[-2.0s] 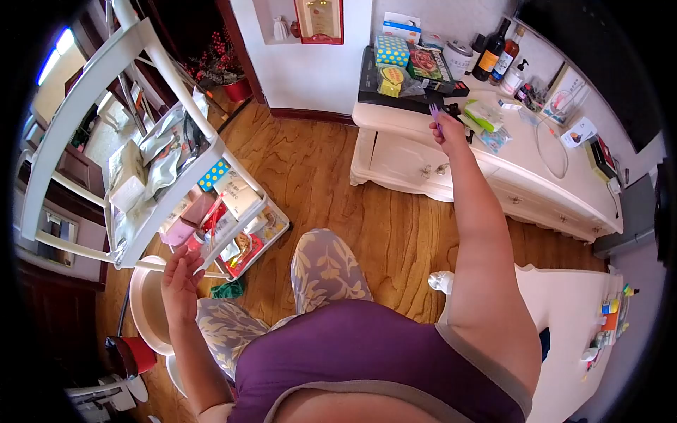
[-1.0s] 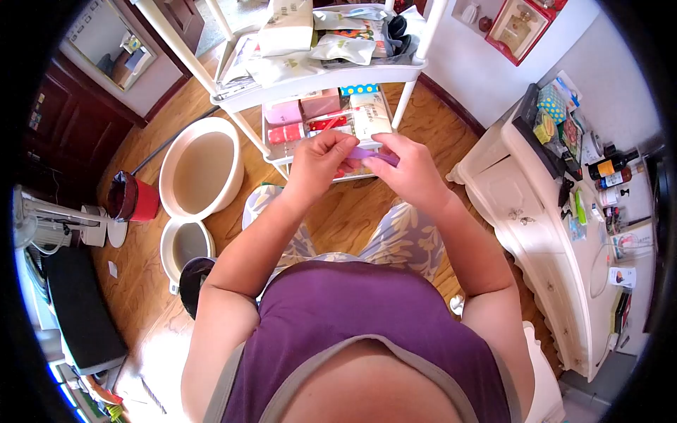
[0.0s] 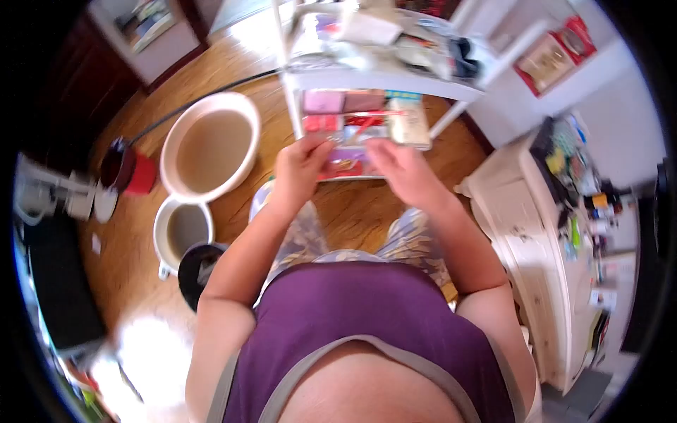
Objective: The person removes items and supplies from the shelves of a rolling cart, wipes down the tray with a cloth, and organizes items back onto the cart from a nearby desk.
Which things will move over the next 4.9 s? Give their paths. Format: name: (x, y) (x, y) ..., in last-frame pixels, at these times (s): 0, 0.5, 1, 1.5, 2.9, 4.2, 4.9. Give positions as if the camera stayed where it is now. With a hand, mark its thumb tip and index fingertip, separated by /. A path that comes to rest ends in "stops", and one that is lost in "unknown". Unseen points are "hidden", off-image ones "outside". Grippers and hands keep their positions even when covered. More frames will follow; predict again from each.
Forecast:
small purple comb-like tool: (350, 157) (525, 176) (542, 194) (554, 210) stops
yellow packet with white plastic sticking out: hidden hidden hidden hidden (459, 135) (587, 223) (587, 223)
left hand: (329, 144)/(330, 149) (363, 119)/(368, 108) outside outside (505, 166)/(490, 49) (428, 147)/(427, 140) unknown
right hand: (370, 155)/(363, 146) (523, 184)/(518, 184) (548, 200)/(544, 200) (497, 170)/(495, 162) (525, 171)/(502, 138) (575, 224)/(570, 219) (430, 168)/(425, 159)

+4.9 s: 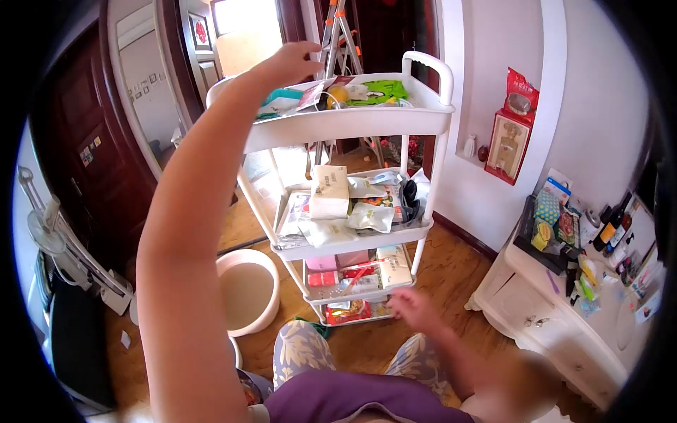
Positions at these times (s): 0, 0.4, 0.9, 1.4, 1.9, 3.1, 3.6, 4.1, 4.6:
red coffee card: (330, 86) (356, 88) (352, 95) (291, 43) (342, 269) (321, 277) (308, 293) (293, 303) (294, 302)
red coffee card: (341, 81) (360, 89) (357, 94) (305, 39) (354, 260) (310, 282) (304, 278) (291, 286) (306, 286)
small orange jelly cup: (336, 97) (327, 85) (313, 67) (294, 44) hidden (256, 299) (227, 356) hidden hidden
left hand: (325, 66)/(320, 50) (352, 106)/(349, 87) (331, 107)/(333, 93) (293, 45)/(292, 32) (336, 294)/(341, 274) (255, 303)/(272, 290) (222, 356)/(230, 357) (252, 335)/(258, 331) (274, 311)/(278, 304)
right hand: (396, 302)/(391, 296) (374, 330)/(373, 322) (381, 332)/(380, 325) (385, 328)/(386, 324) (403, 268)/(381, 264) (334, 273)/(329, 274) (318, 285)/(314, 282) (298, 294)/(298, 290) (309, 294)/(305, 291)

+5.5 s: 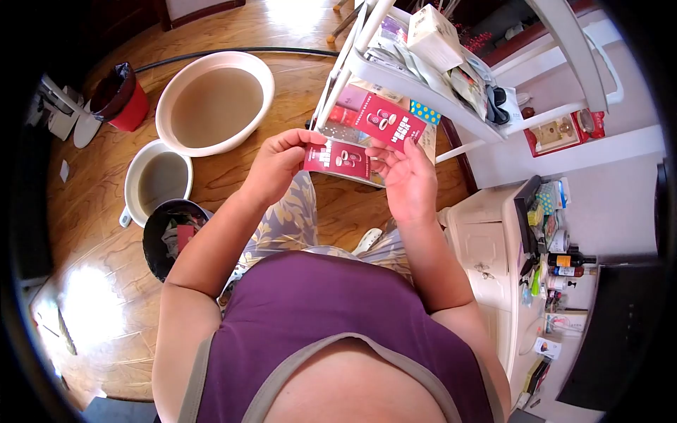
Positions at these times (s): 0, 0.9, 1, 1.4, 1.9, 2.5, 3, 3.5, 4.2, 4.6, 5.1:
red coffee card: (337, 158) (333, 164) (334, 167) (327, 182) (325, 184) (322, 177) (326, 170) (322, 171) (330, 170) (324, 171) (336, 159)
red coffee card: (390, 123) (392, 147) (389, 150) (365, 178) (355, 183) (350, 167) (352, 159) (350, 158) (339, 168) (303, 186) (311, 174)
left hand: (307, 150)/(321, 141) (312, 152)/(322, 121) (315, 154)/(326, 128) (327, 166)/(344, 139) (330, 166)/(342, 139) (326, 155)/(336, 129) (326, 146)/(333, 124) (327, 143)/(335, 129) (318, 151)/(321, 143) (299, 148)/(292, 158) (302, 130)/(324, 116)
right hand: (413, 139)/(391, 132) (416, 148)/(417, 132) (413, 149)/(413, 132) (380, 158)/(378, 138) (366, 166)/(369, 143) (367, 172)/(362, 161) (358, 179)/(349, 170) (358, 176)/(346, 169) (374, 159)/(342, 164) (344, 180)/(332, 170) (349, 174)/(343, 171)

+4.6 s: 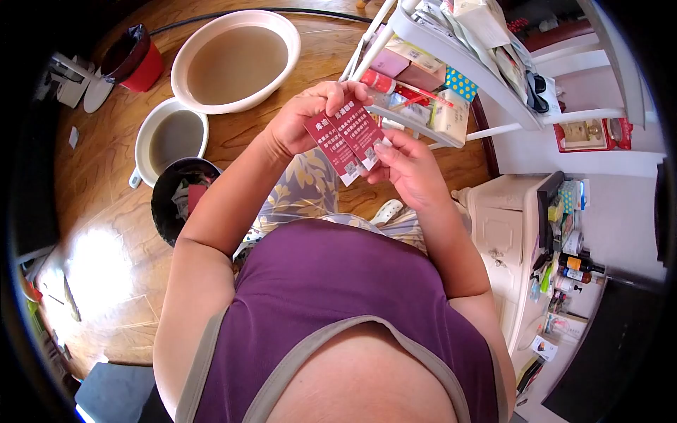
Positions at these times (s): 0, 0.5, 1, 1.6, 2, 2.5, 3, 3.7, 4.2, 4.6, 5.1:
red coffee card: (360, 132) (374, 121) (385, 113) (389, 114) (391, 114) (392, 114) (381, 117) (443, 170) (466, 161) (468, 146) (506, 107)
red coffee card: (335, 147) (344, 135) (354, 119) (356, 117) (356, 116) (357, 116) (364, 121) (440, 168) (465, 160) (467, 145) (504, 105)
left hand: (335, 105)/(325, 115) (338, 85)/(363, 74) (363, 135)/(376, 120) (366, 134)/(376, 120) (366, 134)/(373, 120) (366, 135)/(374, 118) (378, 141)/(386, 129) (444, 175)/(449, 136) (468, 170)/(490, 147) (490, 150)/(500, 138) (526, 146)/(517, 135)
right hand: (380, 145)/(367, 133) (387, 139)/(380, 135) (396, 135)/(390, 128) (400, 135)/(394, 130) (402, 134)/(395, 130) (403, 133)/(396, 130) (394, 140)/(389, 123) (453, 189)/(439, 168) (467, 161)/(455, 152) (446, 135)/(435, 132) (444, 179)/(432, 183)

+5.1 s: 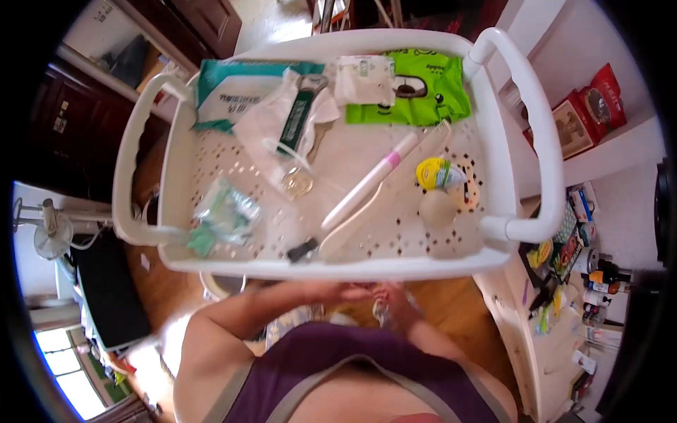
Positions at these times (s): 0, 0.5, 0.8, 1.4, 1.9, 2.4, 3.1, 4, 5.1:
red coffee card: (335, 284) (239, 317) (165, 335) (103, 323) hidden (61, 322) (66, 310) (77, 312) (87, 342)
red coffee card: (332, 284) (236, 318) (162, 336) (100, 325) hidden (58, 327) (63, 312) (75, 315) (86, 347)
dark green strap keychain: (297, 116) (297, 116) (297, 116) (299, 123) (165, 228) (98, 318) (106, 303) (125, 338) (111, 331)
small round metallic cap: (297, 183) (297, 183) (297, 183) (297, 183) (297, 183) (295, 166) (253, 145) (262, 156) (134, 280)
left hand: (361, 303)/(374, 281) (227, 332)/(240, 291) (155, 332)/(167, 291) (77, 307)/(97, 276) unknown
right hand: (386, 280)/(378, 285) (404, 366)/(398, 358) (270, 242)/(276, 228) (240, 93)/(267, 101) unknown

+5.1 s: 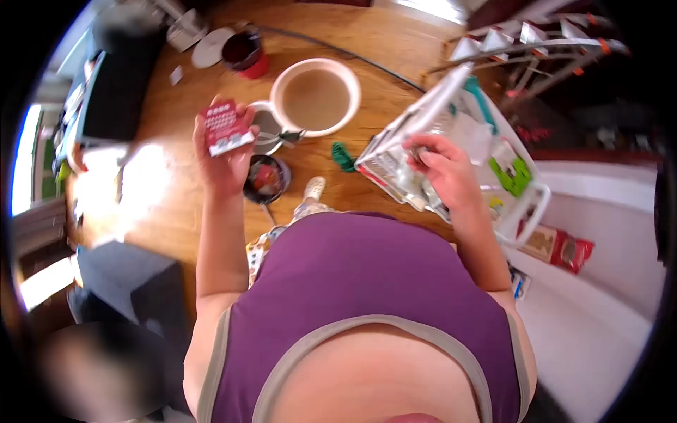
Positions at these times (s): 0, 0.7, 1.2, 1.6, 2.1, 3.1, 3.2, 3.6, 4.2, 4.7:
red coffee card: (227, 128) (161, 170) (225, 117) (285, 104) (335, 126) (342, 131) (354, 142) (377, 155) (359, 147) (371, 161)
red coffee card: (217, 132) (157, 173) (221, 114) (279, 102) (329, 125) (339, 130) (351, 142) (373, 153) (356, 147) (368, 160)
dark green strap keychain: (277, 137) (211, 174) (281, 138) (322, 132) (361, 155) (367, 174) (379, 178) hidden hidden hidden
white tail comb and pink-banded white pen: (485, 194) (485, 194) (485, 194) (474, 192) (502, 143) (341, 141) (353, 151) (382, 156) (367, 144) (381, 149)
small pale teal plastic packet: (436, 149) (436, 149) (436, 149) (436, 149) (436, 149) (453, 146) (453, 149) (412, 177) (401, 163) (385, 169)
left hand: (197, 121)/(222, 99) (137, 178)/(150, 152) (205, 107)/(224, 84) (271, 86)/(294, 66) (329, 103)/(346, 94) (348, 120)/(361, 121) (359, 131)/(370, 134) (395, 164)/(395, 162) (380, 154)/(378, 157) (392, 179)/(394, 177)
right hand: (425, 152)/(415, 137) (302, 176)/(299, 171) (453, 195)/(449, 188) (494, 200)/(492, 190) (495, 164)/(500, 157) (462, 145)/(454, 139) (464, 151)/(454, 145) (420, 170)/(422, 166) (425, 169)/(428, 164) (406, 176)/(401, 166)

